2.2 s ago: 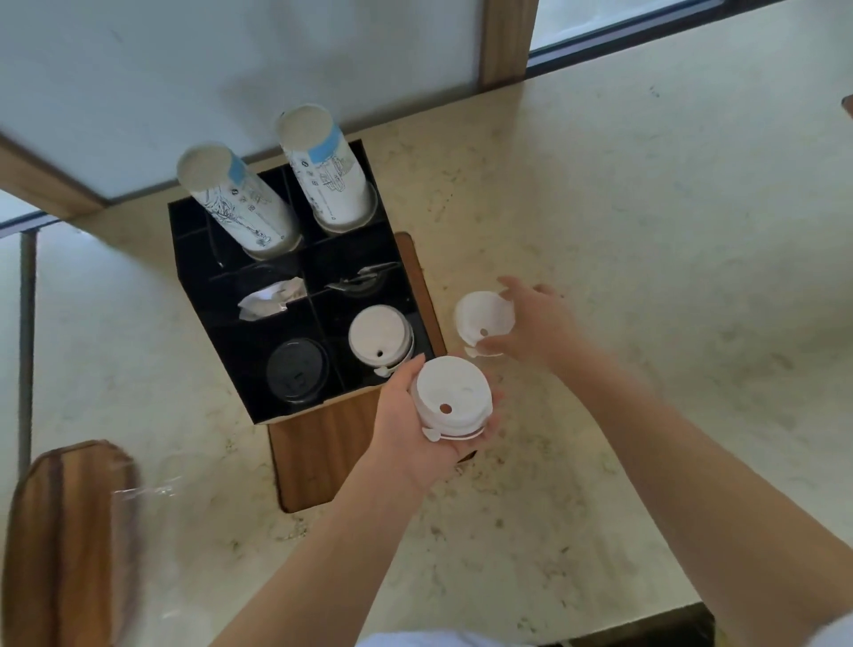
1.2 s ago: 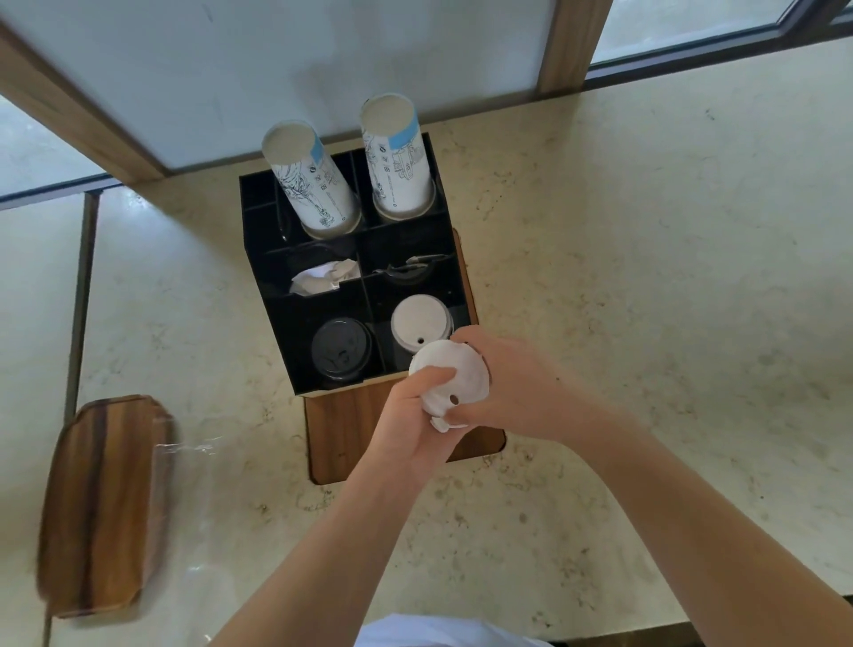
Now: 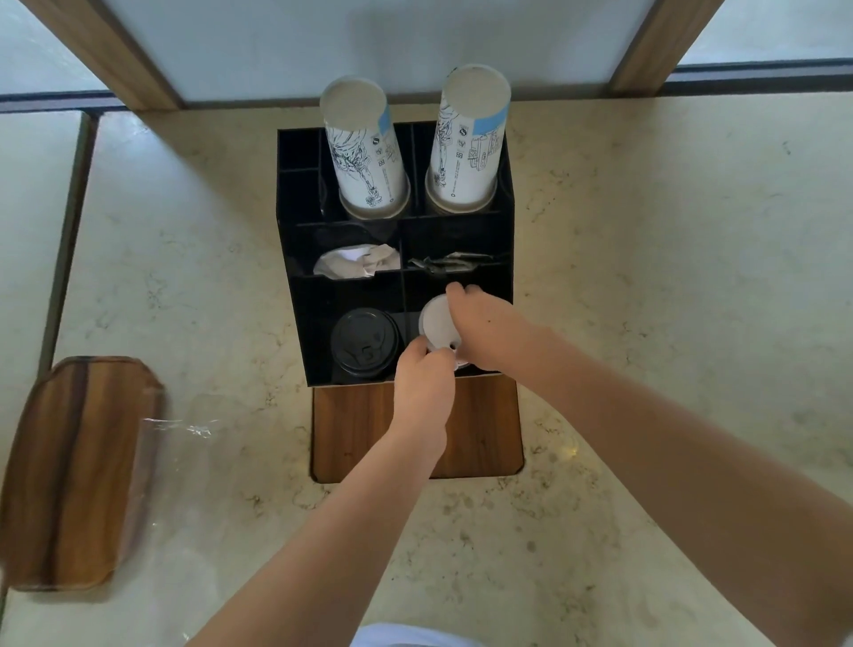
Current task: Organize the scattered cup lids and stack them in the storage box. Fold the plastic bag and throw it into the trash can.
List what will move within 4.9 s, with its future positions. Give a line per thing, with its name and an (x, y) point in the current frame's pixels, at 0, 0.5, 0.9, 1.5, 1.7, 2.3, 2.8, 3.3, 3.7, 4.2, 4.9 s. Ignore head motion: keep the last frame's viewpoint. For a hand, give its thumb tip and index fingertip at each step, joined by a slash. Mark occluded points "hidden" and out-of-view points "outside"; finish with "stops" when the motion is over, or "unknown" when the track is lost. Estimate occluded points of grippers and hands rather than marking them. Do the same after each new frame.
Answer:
clear plastic bag: (173, 514) (173, 514) (173, 514) (205, 541) (213, 546) (264, 561) (383, 521) (402, 548) (408, 485) (402, 526) (415, 549)
left hand: (445, 363)/(451, 339) (451, 343)/(448, 339) (236, 599)/(213, 621) outside outside (68, 630)/(80, 620) (241, 505)/(263, 503) (360, 517)/(383, 501) (328, 612)/(336, 551) (335, 644)/(345, 590) (368, 506)/(360, 530)
right hand: (460, 350)/(453, 290) (458, 351)/(457, 287) (303, 526)/(317, 488) (174, 570)/(205, 568) (202, 569)/(208, 568) outside/(194, 503) (391, 522)/(379, 531) (342, 533)/(361, 459) (385, 462)/(376, 469) (392, 450)/(391, 461) (429, 453)/(442, 416)

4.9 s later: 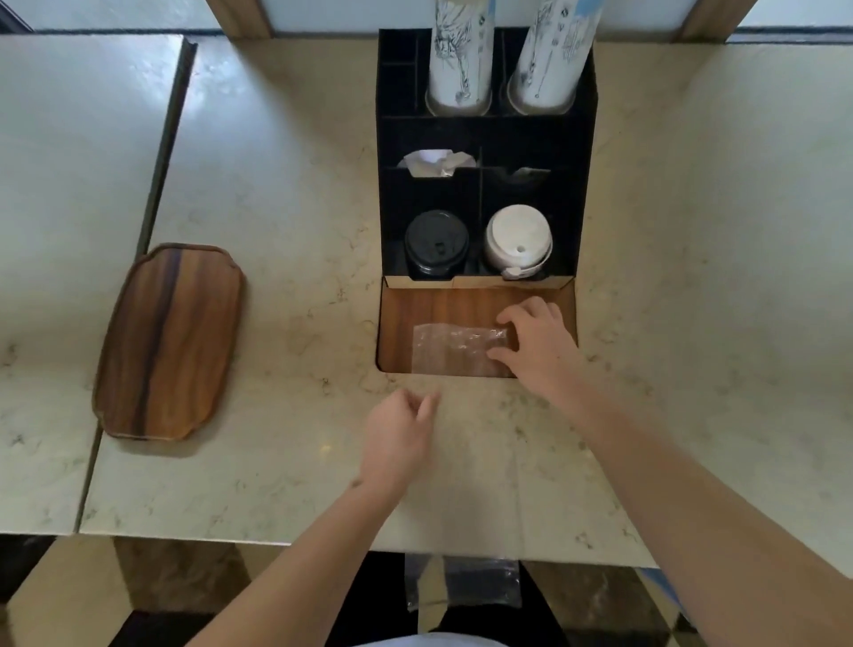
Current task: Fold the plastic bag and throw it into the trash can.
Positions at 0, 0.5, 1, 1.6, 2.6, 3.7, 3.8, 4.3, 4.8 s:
left hand: (430, 390)/(420, 415) (437, 330)/(438, 323) (410, 347)/(420, 344) (425, 343)/(420, 338) (403, 364)/(423, 350) (403, 381)/(422, 371) (412, 388)/(422, 375) (432, 367)/(432, 356) (429, 386)/(424, 392)
right hand: (488, 354)/(501, 323) (483, 338)/(489, 334) (496, 346)/(497, 349) (485, 348)/(491, 339) (508, 362)/(506, 364) (512, 383)/(496, 370) (510, 383)/(497, 368) (492, 367)/(492, 369) (494, 389)/(500, 392)

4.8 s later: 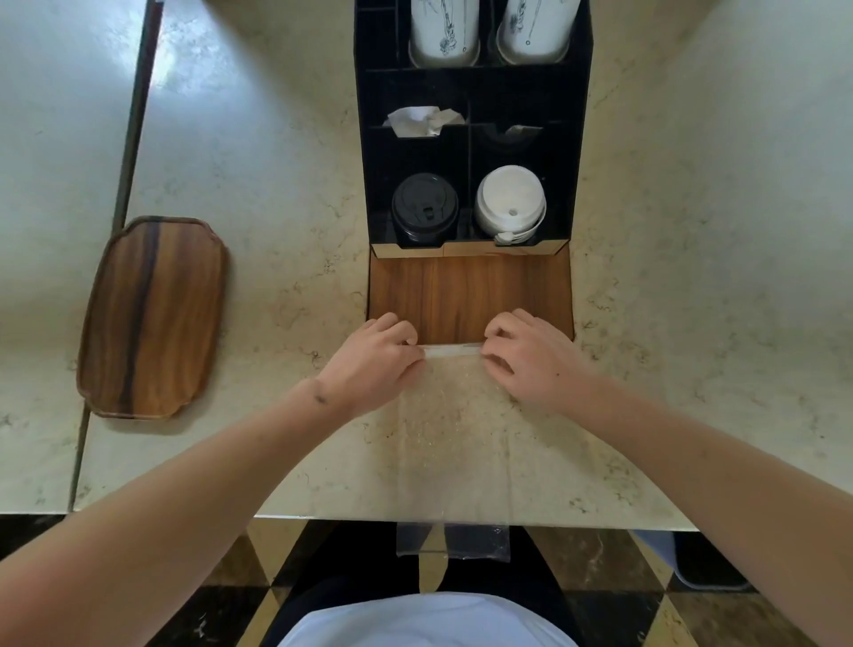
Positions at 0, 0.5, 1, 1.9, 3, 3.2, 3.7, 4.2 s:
clear plastic bag: (453, 440) (451, 445) (447, 449) (445, 457) (446, 465) stops
left hand: (421, 358)/(415, 364) (414, 350)/(415, 357) (419, 373)/(410, 379) (401, 397)/(408, 387) (404, 418)/(401, 412) (405, 394)/(409, 384) (381, 431)/(401, 417) (410, 403)/(416, 398)
right hand: (488, 359)/(493, 362) (490, 356)/(491, 360) (493, 373)/(500, 384) (493, 406)/(492, 397) (482, 417)/(489, 418) (484, 395)/(477, 392) (488, 435)/(487, 424) (474, 416)/(477, 416)

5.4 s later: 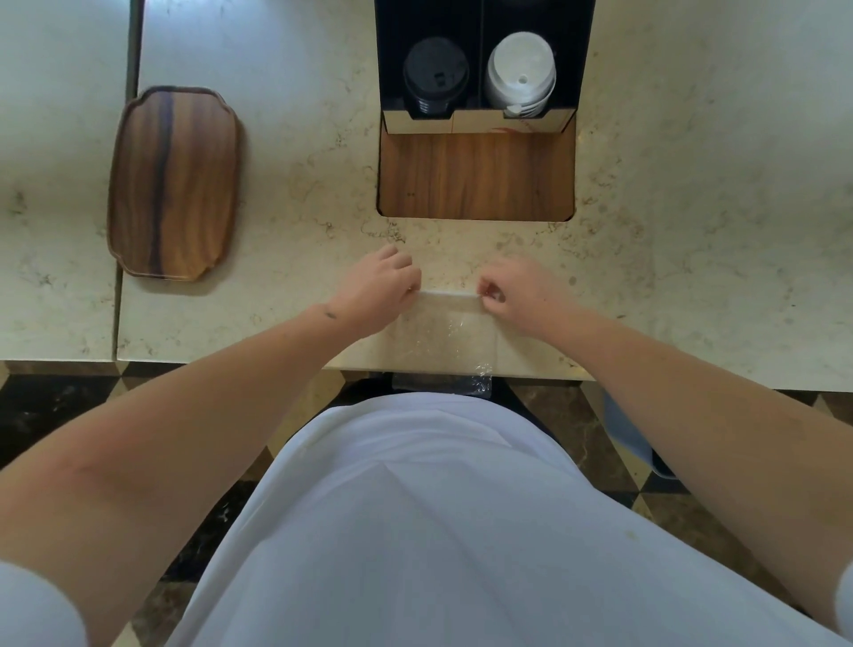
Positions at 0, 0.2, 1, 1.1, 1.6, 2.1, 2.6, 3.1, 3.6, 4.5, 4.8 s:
left hand: (410, 285)/(407, 290) (388, 313)/(404, 298) (407, 292)/(407, 295) (397, 305)/(400, 307) (416, 299)/(413, 296) (400, 315)/(403, 318) (417, 322)/(412, 321) (413, 322)/(413, 323) (415, 326)/(416, 326) (412, 341)/(411, 341) (409, 333)/(412, 329)
right hand: (487, 296)/(487, 300) (503, 317)/(492, 302) (483, 301)/(486, 304) (486, 307)/(490, 313) (477, 306)/(473, 299) (489, 318)/(491, 323) (475, 332)/(477, 333) (478, 329)/(483, 331) (471, 335)/(475, 330) (480, 343)/(486, 344) (479, 338)/(479, 340)

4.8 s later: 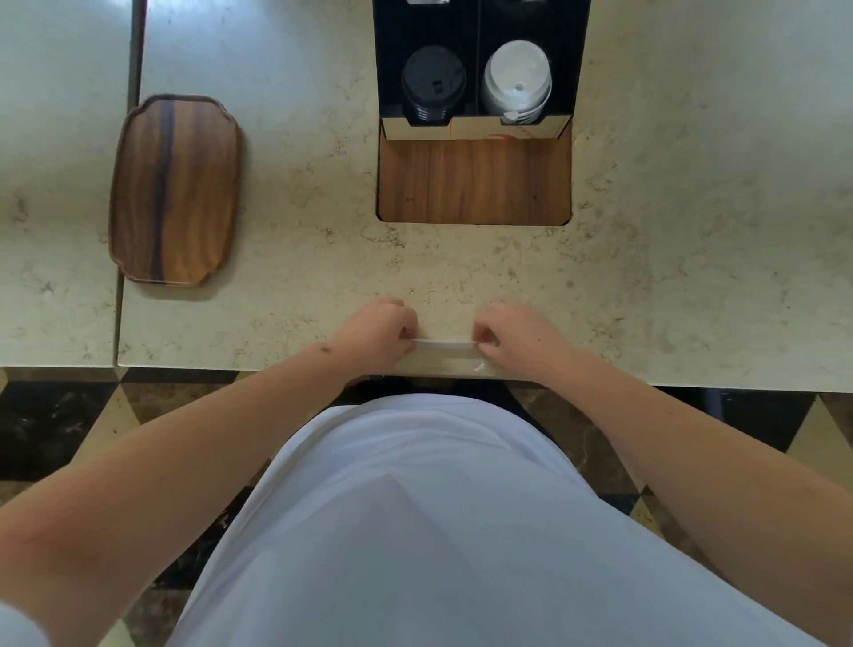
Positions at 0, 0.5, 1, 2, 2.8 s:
clear plastic bag: (444, 350) (446, 357) (485, 339) (713, 462) (798, 491)
left hand: (409, 337)/(412, 333) (402, 365)/(405, 355) (469, 340)/(467, 340) (696, 421)/(696, 437) outside
right hand: (478, 341)/(478, 344) (491, 371)/(487, 359) (483, 338)/(496, 349) (732, 486)/(727, 485) (799, 516)/(792, 516)

